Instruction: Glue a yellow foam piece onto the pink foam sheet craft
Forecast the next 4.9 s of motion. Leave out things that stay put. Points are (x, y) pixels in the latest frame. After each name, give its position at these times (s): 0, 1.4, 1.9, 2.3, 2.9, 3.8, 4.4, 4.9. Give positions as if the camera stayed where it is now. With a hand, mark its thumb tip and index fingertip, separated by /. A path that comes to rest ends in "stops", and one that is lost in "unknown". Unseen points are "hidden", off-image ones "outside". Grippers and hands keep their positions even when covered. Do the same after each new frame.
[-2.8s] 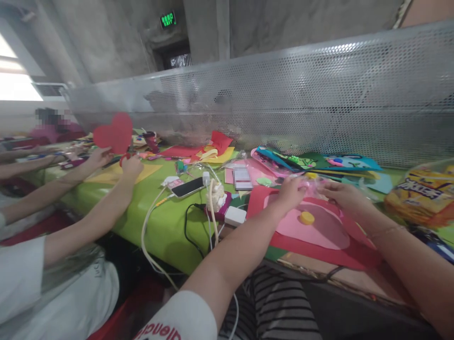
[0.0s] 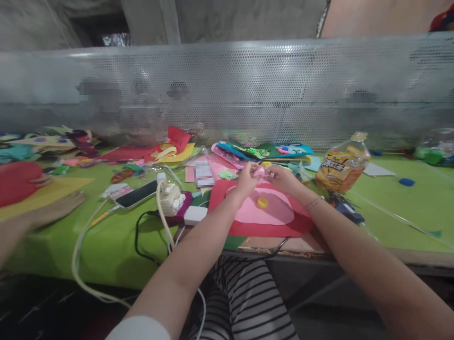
left hand: (260, 177)/(258, 169) (259, 175)/(260, 168) (256, 174)/(255, 167) (254, 175)/(253, 168) (251, 173)/(249, 168) (261, 174)/(259, 171) (259, 181)/(263, 172) (262, 175)/(261, 178)
right hand: (265, 177)/(266, 179) (266, 176)/(264, 175) (282, 160)/(279, 161) (275, 165)/(273, 168) (268, 167)/(275, 175) (263, 174)/(274, 181) (267, 176)/(271, 181) (265, 181)/(270, 187)

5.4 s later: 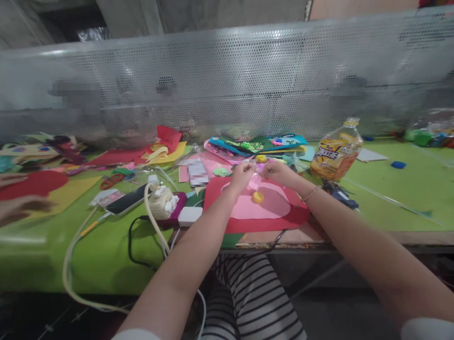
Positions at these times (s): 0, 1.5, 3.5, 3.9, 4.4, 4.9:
small clear plastic packet with white contents: (256, 173) (246, 164) (255, 170) (254, 166) (254, 163) (249, 161)
left hand: (255, 168)/(254, 172) (236, 164)/(235, 163) (255, 160)/(253, 167) (252, 160)/(248, 170) (252, 166)/(246, 160) (254, 165)/(249, 160)
right hand: (261, 174)/(267, 179) (253, 164)/(254, 168) (257, 160)/(260, 167) (255, 168)/(261, 168) (264, 163)/(261, 161) (256, 168)/(252, 170)

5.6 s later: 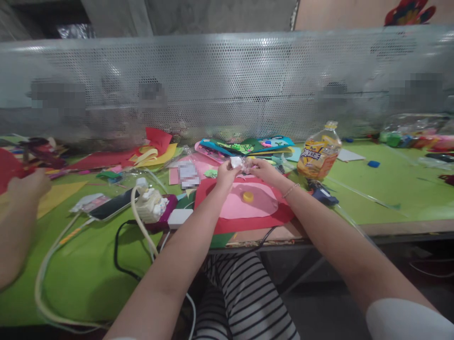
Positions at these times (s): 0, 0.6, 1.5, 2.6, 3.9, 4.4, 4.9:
left hand: (244, 166)/(239, 161) (244, 168)/(240, 159) (244, 166)/(239, 163) (236, 168)/(235, 162) (231, 166)/(229, 161) (231, 166)/(229, 161) (238, 168)/(237, 161)
right hand: (246, 171)/(243, 170) (248, 169)/(245, 167) (244, 170)/(244, 171) (253, 164)/(254, 168) (249, 160)/(254, 166) (256, 154)/(254, 159) (244, 169)/(252, 173)

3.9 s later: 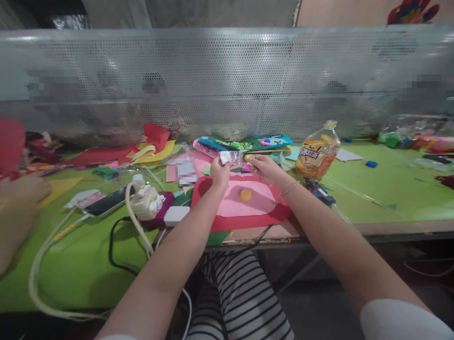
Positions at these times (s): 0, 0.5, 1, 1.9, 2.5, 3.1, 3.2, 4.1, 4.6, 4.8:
small clear plastic packet with white contents: (229, 159) (229, 158) (235, 160) (234, 161) (235, 159) (237, 155) (238, 155) (238, 156) (240, 159) (240, 159)
left hand: (228, 164)/(227, 159) (229, 164)/(227, 159) (236, 167)/(234, 159) (242, 164)/(236, 159) (243, 164)/(235, 160) (246, 166)/(238, 166) stops
right hand: (247, 159)/(251, 164) (254, 153)/(252, 157) (242, 167)/(249, 172) (244, 164)/(249, 169) (246, 161)/(250, 168) (248, 157)/(253, 164) (248, 157)/(253, 164) (248, 159)/(251, 165) (245, 163)/(248, 168) (245, 165)/(248, 169)

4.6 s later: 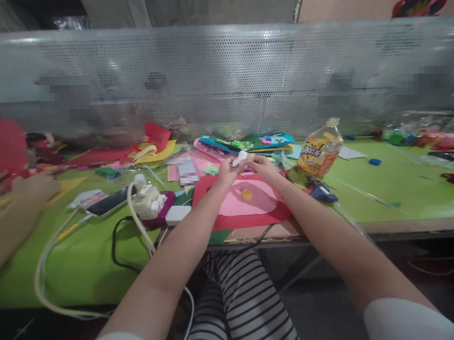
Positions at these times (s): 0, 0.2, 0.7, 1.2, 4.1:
small clear plastic packet with white contents: (241, 158) (242, 158) (241, 157) (237, 159) (243, 170)
right hand: (246, 162)/(250, 167) (246, 163)/(250, 168) (248, 158)/(252, 166) (247, 159)/(252, 167) (244, 165)/(241, 162)

